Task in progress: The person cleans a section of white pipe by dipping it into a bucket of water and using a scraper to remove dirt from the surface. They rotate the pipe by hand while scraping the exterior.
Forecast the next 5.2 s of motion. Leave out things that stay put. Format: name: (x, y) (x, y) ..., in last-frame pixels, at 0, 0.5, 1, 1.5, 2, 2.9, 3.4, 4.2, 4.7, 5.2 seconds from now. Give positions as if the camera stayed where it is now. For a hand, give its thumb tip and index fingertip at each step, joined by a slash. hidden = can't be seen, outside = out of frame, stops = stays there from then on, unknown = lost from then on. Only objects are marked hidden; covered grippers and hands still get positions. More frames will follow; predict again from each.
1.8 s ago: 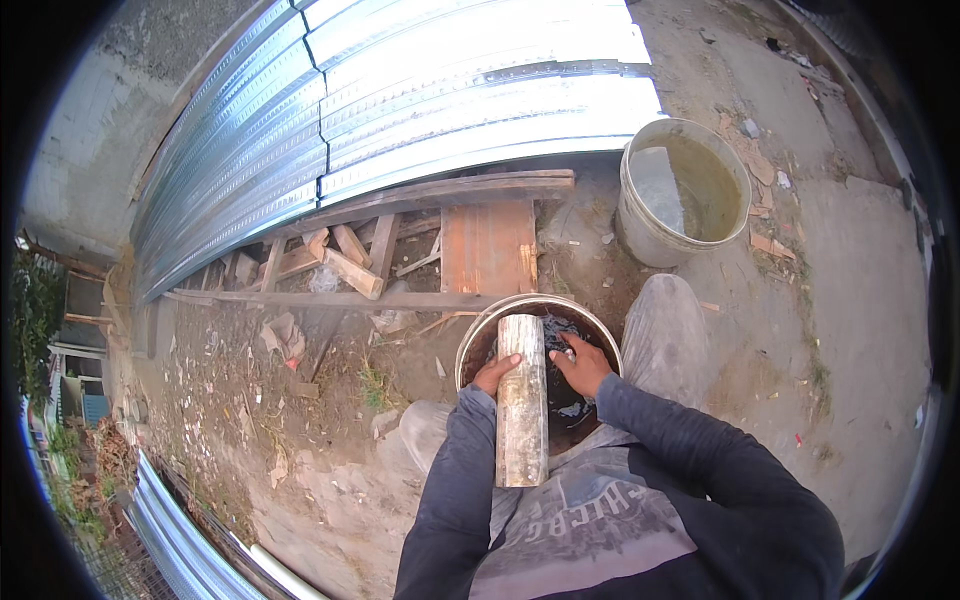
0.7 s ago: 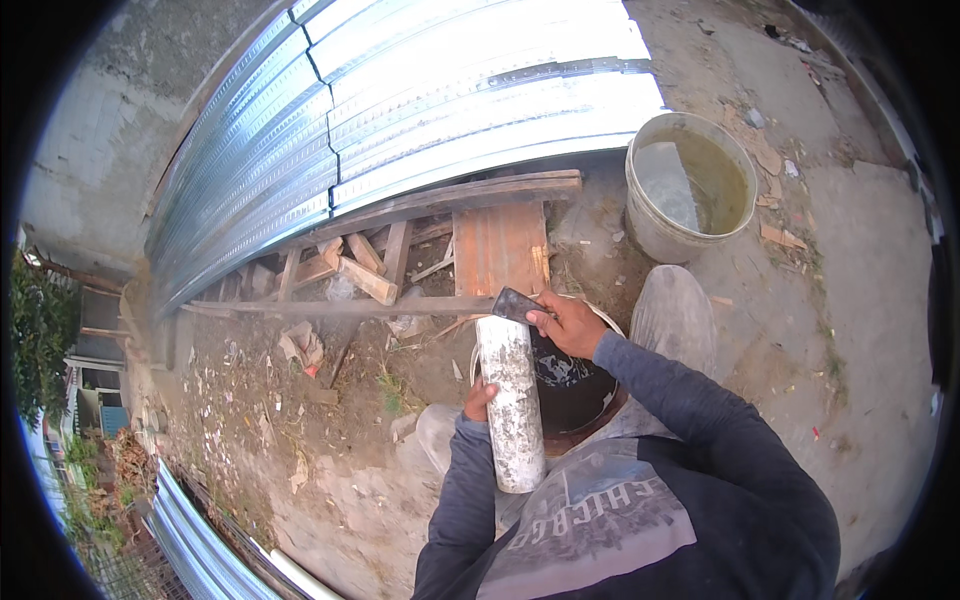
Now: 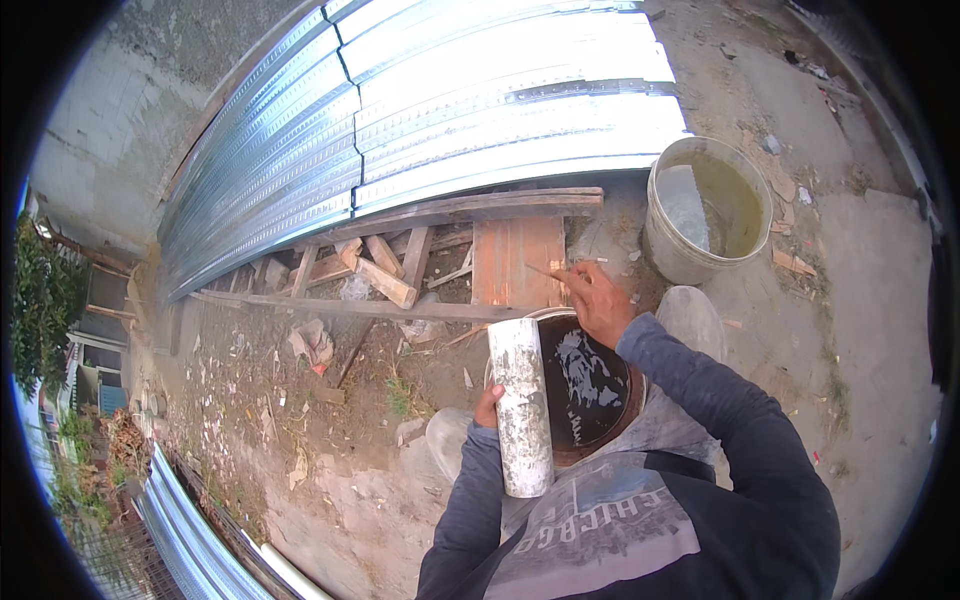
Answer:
metal scraper: (552, 276) (514, 369) (506, 376) (526, 337) (549, 338) (515, 344) (536, 318) (517, 354) (507, 394) (514, 374)
left hand: (493, 382)/(516, 361) (518, 398)/(528, 374) (541, 428)/(514, 390) (542, 425)/(500, 385) (540, 430)/(486, 394) (523, 430)/(486, 389) (524, 437)/(468, 392) (535, 437)/(474, 399) (533, 455)/(478, 416) (535, 453)/(479, 414)
right hand: (569, 292)/(559, 271) (550, 372)/(513, 364) (538, 374)/(517, 369) (530, 334)/(534, 322) (563, 345)/(557, 351) (534, 350)/(539, 336) (559, 324)/(563, 320) (537, 358)/(553, 350) (530, 380)/(543, 366) (538, 382)/(525, 362)

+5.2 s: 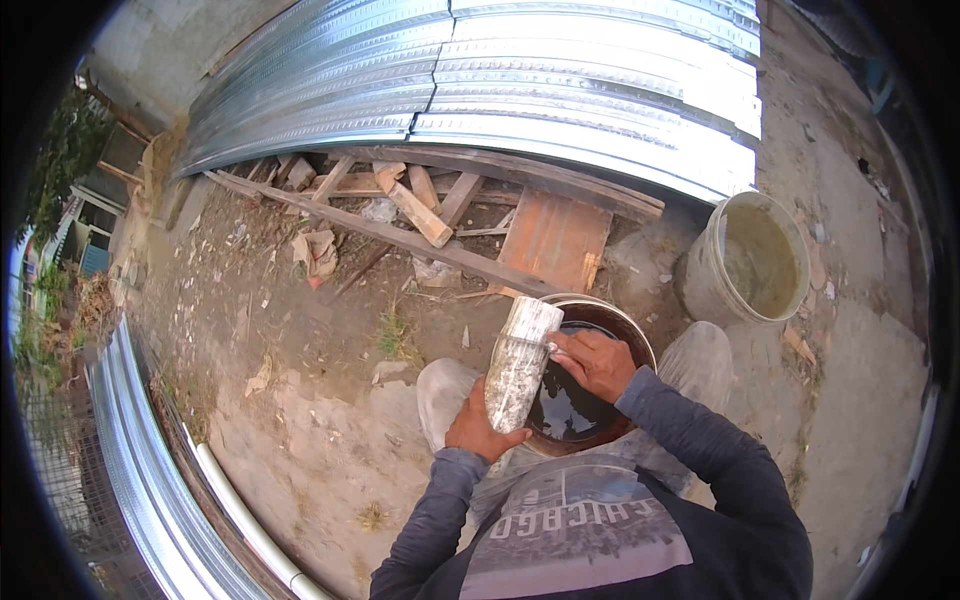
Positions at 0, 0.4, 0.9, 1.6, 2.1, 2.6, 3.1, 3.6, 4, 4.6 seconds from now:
dirty white pipe section: (516, 378) (518, 376) (519, 376) (521, 373) (518, 372) (518, 366) (520, 363) (520, 367) (530, 368) (542, 373)
metal scraper: (540, 345) (562, 322) (582, 308) (578, 312) (555, 357) (581, 297) (576, 308) (547, 353) (584, 302) (589, 302)
right hand: (560, 360)/(555, 337) (578, 354)/(574, 331) (596, 341)/(594, 318) (595, 338)/(596, 320) (588, 360)/(589, 338) (591, 335)/(596, 318) (591, 329)/(598, 316) (577, 353)/(584, 337) (600, 324)/(610, 313) (599, 336)/(606, 321)

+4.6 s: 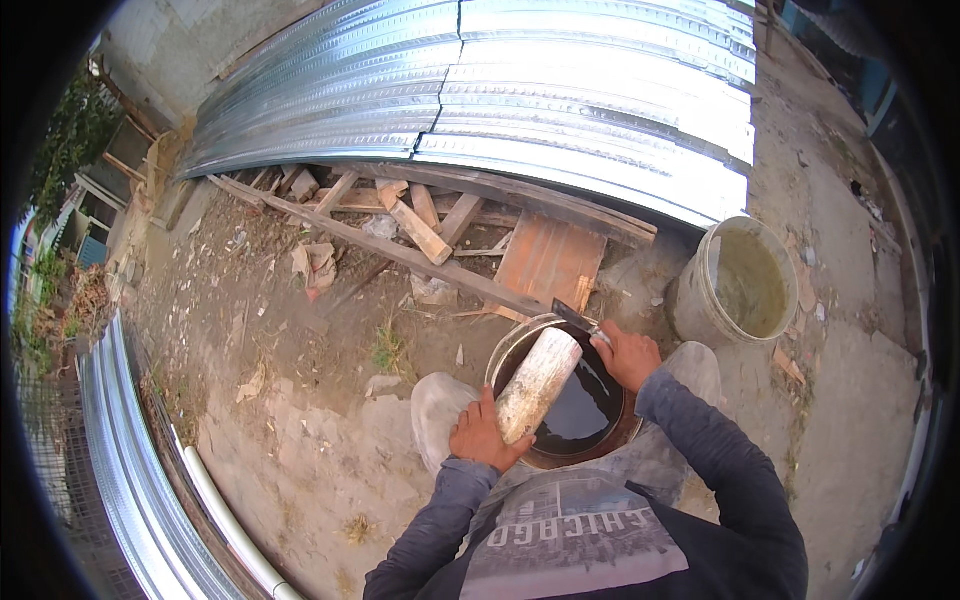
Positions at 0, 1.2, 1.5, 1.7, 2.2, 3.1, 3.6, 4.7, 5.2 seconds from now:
dirty white pipe section: (534, 390) (569, 412) (587, 417) (618, 390) (597, 397) (498, 334) (523, 348) (503, 371) (512, 376)
metal scraper: (582, 322) (624, 393) (633, 410) (710, 369) (618, 431) (557, 409) (617, 345) (559, 298) (594, 289)
left hand: (529, 437)/(484, 386) (554, 386)/(568, 394) (557, 373)/(566, 377) (547, 357)/(561, 352) (546, 337)/(556, 338) (498, 392)/(455, 330) (512, 397)/(479, 340) (506, 410)/(471, 352) (511, 421)/(476, 354)
right hand: (591, 355)/(598, 342) (576, 410)/(579, 390) (627, 419)/(629, 403) (676, 410)/(672, 395) (647, 417)/(629, 401) (567, 416)/(570, 406) (620, 374)/(622, 358) (568, 327)/(577, 321) (595, 316)/(602, 308)

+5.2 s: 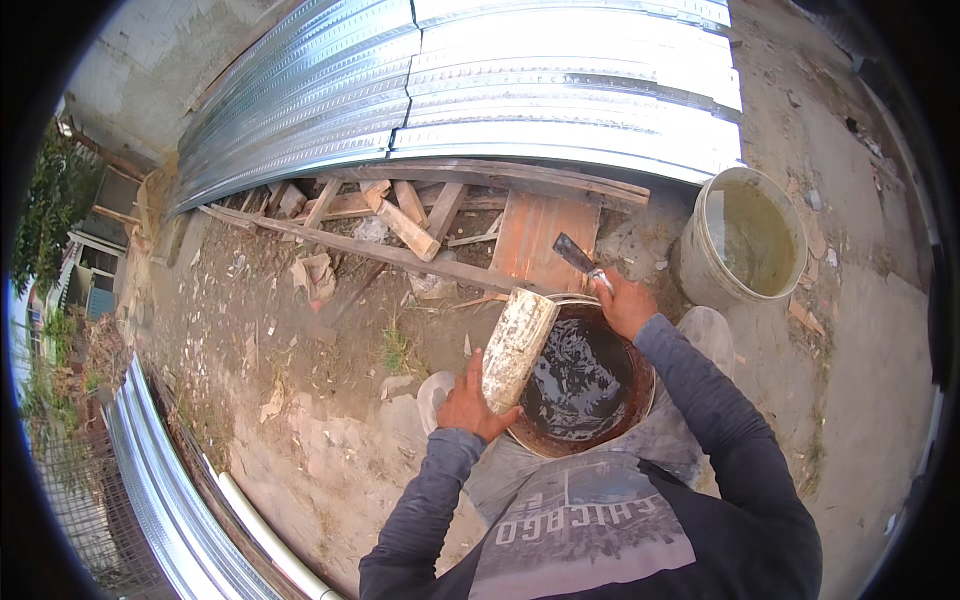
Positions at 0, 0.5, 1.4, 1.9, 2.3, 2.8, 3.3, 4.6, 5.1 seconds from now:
metal scraper: (583, 262) (554, 298) (548, 305) (558, 298) (555, 282) (559, 278) (526, 344) (541, 301) (540, 295)
right hand: (588, 291)/(595, 281) (563, 322)/(556, 296) (552, 323)/(559, 315) (566, 298)/(576, 294) (550, 312)/(561, 309) (563, 307)/(567, 302) (549, 344)/(529, 318) (550, 344)/(533, 316) (549, 334)/(534, 305)

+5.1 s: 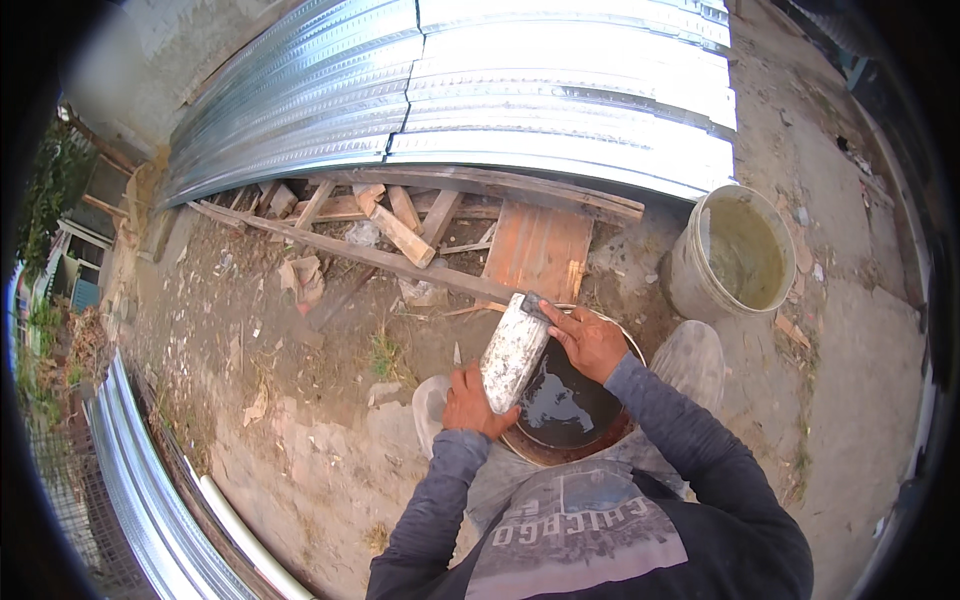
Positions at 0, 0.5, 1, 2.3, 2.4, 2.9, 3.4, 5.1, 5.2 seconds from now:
metal scraper: (540, 309) (534, 327) (518, 352) (532, 312) (514, 358) (517, 372) (511, 381) (518, 358) (533, 326)
right hand: (547, 348)/(534, 318) (545, 350)/(534, 319) (539, 357)/(524, 329) (538, 357)/(522, 330) (536, 366)/(517, 342) (538, 376)/(522, 350) (537, 381)/(519, 355) (538, 365)/(525, 337) (542, 353)/(531, 323)

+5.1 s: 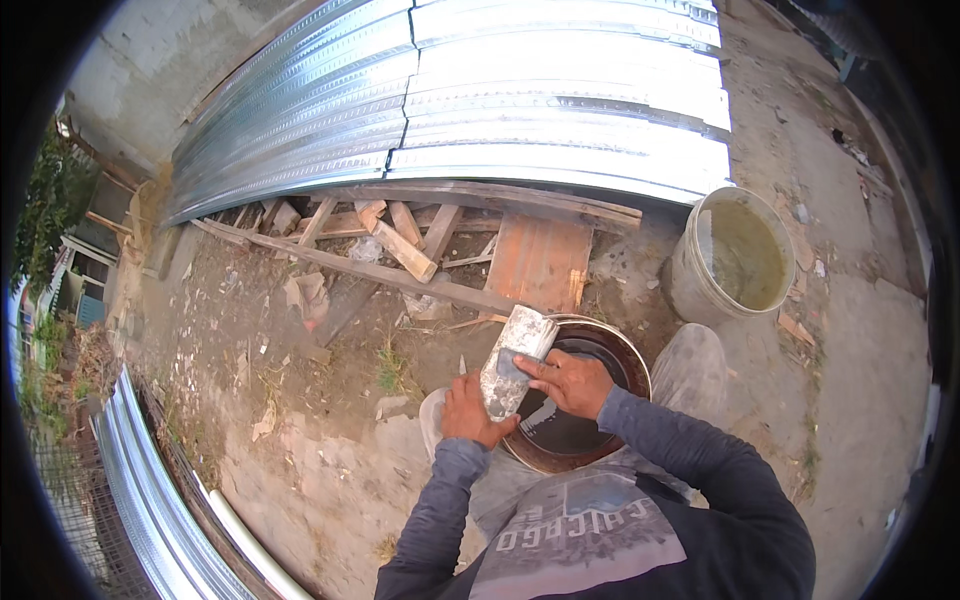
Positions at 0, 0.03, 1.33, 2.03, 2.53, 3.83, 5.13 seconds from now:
metal scraper: (521, 367) (534, 335) (527, 333) (537, 320) (531, 317) (513, 339) (512, 375)
right hand: (540, 373)/(526, 347) (544, 361)/(533, 332) (541, 357)/(526, 329) (548, 344)/(538, 313) (530, 346)/(517, 316) (522, 360)/(508, 331) (531, 383)/(512, 360)

